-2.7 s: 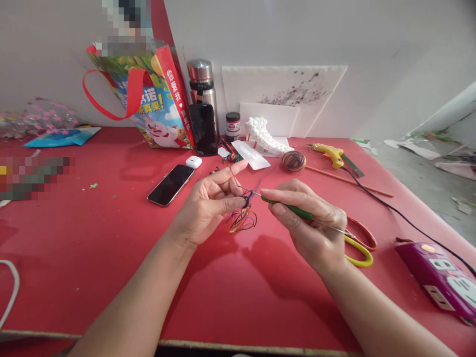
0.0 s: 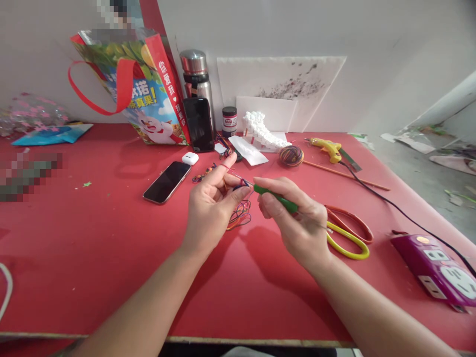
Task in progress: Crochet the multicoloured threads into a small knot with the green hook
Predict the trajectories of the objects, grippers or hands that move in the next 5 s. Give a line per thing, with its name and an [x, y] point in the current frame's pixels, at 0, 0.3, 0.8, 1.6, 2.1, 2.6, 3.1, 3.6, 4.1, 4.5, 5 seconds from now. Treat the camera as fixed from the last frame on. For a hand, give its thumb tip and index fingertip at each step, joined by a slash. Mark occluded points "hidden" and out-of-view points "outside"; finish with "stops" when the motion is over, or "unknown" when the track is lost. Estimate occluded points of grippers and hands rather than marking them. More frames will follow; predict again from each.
green-handled crochet hook: [278, 198] [281, 196] [282, 199] [282, 193] [293, 193] [295, 192] [292, 192] [293, 192] [301, 193] stops
multicoloured thread crochet piece: [241, 194] [249, 196] [248, 196] [250, 206] [252, 209] [256, 209] [257, 209] [256, 211] [255, 212] stops
left hand: [258, 186]/[243, 155] [260, 191]/[249, 158] [262, 192]/[248, 158] [262, 204]/[260, 175] [257, 204]/[267, 176] [265, 208]/[264, 200] [267, 208]/[268, 174] [262, 211]/[269, 175] [259, 213]/[270, 179] [257, 211]/[269, 179] [253, 209]/[266, 176]
right hand: [262, 196]/[251, 183] [266, 195]/[256, 177] [270, 198]/[260, 180] [283, 180]/[269, 187] [291, 184]/[280, 189] [294, 181]/[284, 190] [290, 181]/[282, 193] [290, 182]/[283, 194] [291, 184]/[285, 193] [293, 185]/[284, 190] [290, 186]/[282, 189]

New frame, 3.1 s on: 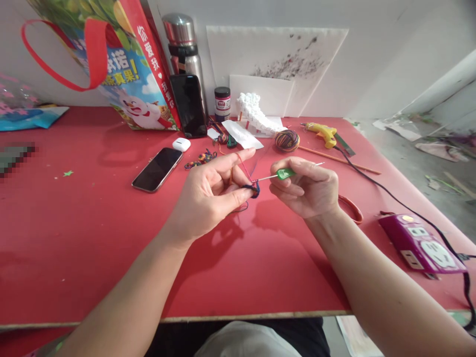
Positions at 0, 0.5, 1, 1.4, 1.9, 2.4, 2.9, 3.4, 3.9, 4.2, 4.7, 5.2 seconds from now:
green-handled crochet hook: [287, 174] [289, 175] [296, 174] [297, 174] [298, 174] [297, 175] [268, 200] [258, 199] [258, 203] [247, 204] [247, 208] [287, 195]
multicoloured thread crochet piece: [251, 192] [250, 195] [249, 196] [248, 195] [246, 195] [244, 193] [231, 187] [230, 182] [229, 183] [226, 185] [226, 183] [234, 191]
left hand: [261, 190]/[262, 156] [257, 194]/[264, 157] [254, 196]/[265, 161] [251, 194]/[264, 162] [247, 193]/[260, 159] [243, 190]/[254, 156] [231, 180]/[234, 148] [229, 175]/[231, 154] [234, 174]/[232, 149] [220, 177]/[231, 154] [233, 174]/[240, 147] [236, 189]/[251, 180]
right hand: [286, 162]/[277, 176] [286, 163]/[278, 177] [286, 165]/[280, 175] [288, 167]/[279, 172] [285, 168]/[277, 171] [276, 168]/[273, 176] [252, 193]/[236, 189] [246, 198]/[227, 180] [245, 197]/[229, 173] [239, 198]/[216, 184] [239, 195]/[226, 175] [266, 186]/[249, 194]

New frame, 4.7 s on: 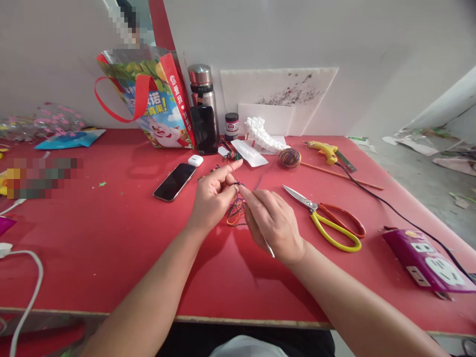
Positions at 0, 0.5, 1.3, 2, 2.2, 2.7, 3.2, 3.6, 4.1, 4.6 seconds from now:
green-handled crochet hook: [253, 215] [286, 205] [279, 191] [279, 193] [278, 188] [277, 188] [298, 143] [288, 127] [272, 172] [273, 179]
multicoloured thread crochet piece: [236, 194] [242, 201] [256, 201] [251, 200] [250, 193] [251, 192] [264, 140] [264, 129] [252, 177] [248, 183]
left hand: [242, 187]/[248, 164] [244, 199]/[257, 192] [261, 194]/[263, 175] [259, 195]/[253, 173] [257, 192]/[250, 171] [258, 191]/[252, 170] [269, 134]/[266, 109] [277, 131]/[279, 95] [262, 172]/[259, 153] [253, 179]/[250, 167]
right hand: [247, 205]/[236, 187] [269, 197]/[254, 203] [278, 186]/[268, 187] [272, 186]/[259, 185] [274, 178]/[263, 177] [272, 180]/[261, 177] [283, 136]/[269, 126] [292, 118]/[280, 108] [272, 166]/[260, 162] [271, 173]/[260, 170]

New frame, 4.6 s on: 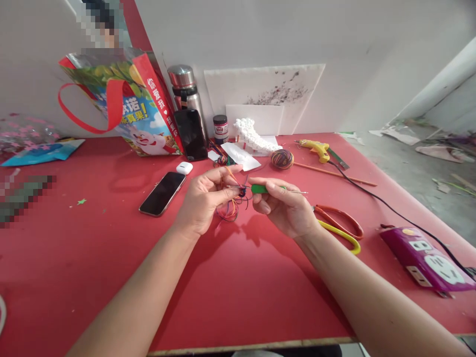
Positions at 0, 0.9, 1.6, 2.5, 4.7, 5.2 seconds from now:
green-handled crochet hook: [266, 189] [261, 193] [258, 196] [257, 195] [239, 195] [242, 201]
multicoloured thread crochet piece: [239, 195] [239, 198] [239, 201] [239, 200] [225, 199] [230, 205]
left hand: [245, 191]/[241, 178] [247, 200]/[241, 175] [246, 200]/[240, 180] [245, 194]/[237, 187] [228, 192]/[224, 194] [233, 193]/[229, 196]

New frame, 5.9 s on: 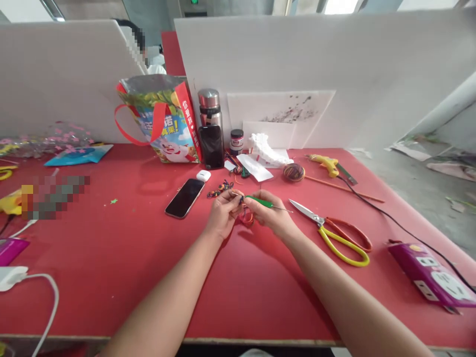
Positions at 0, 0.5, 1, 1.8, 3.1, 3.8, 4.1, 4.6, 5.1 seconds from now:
left hand: [247, 196]/[239, 195] [252, 196]/[244, 195] [254, 200]/[246, 193] [251, 201]/[246, 189] [253, 200]/[247, 187] [253, 199]/[243, 182] stops
right hand: [240, 199]/[246, 204] [252, 196]/[250, 195] [255, 193]/[253, 190] [253, 202]/[252, 197] [256, 195]/[255, 199] [251, 201]/[250, 197] [256, 199]/[251, 195] stops

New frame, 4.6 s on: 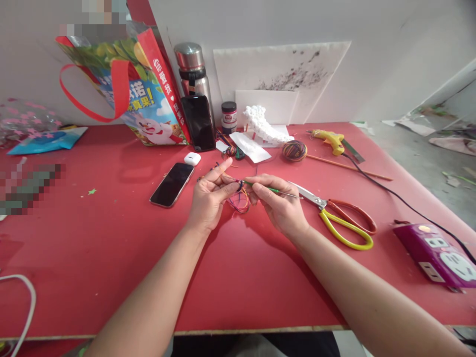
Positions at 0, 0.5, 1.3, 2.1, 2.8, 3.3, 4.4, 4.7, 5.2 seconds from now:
green-handled crochet hook: [263, 187] [260, 187] [261, 184] [267, 182] [275, 179] [279, 180] [276, 183] [261, 185] [263, 185]
left hand: [243, 182]/[232, 160] [243, 184]/[234, 163] [242, 183]/[232, 161] [239, 180]/[229, 158] [242, 183]/[233, 156] [240, 185]/[235, 156] [242, 196]/[249, 173] [251, 190]/[247, 165] [249, 188]/[241, 162]
right hand: [252, 186]/[247, 182] [250, 186]/[247, 179] [251, 183]/[249, 177] [256, 182]/[255, 176] [264, 179]/[266, 178] [267, 177]/[268, 179] [271, 181]/[271, 182] [262, 180]/[256, 181] [256, 185]/[254, 181]

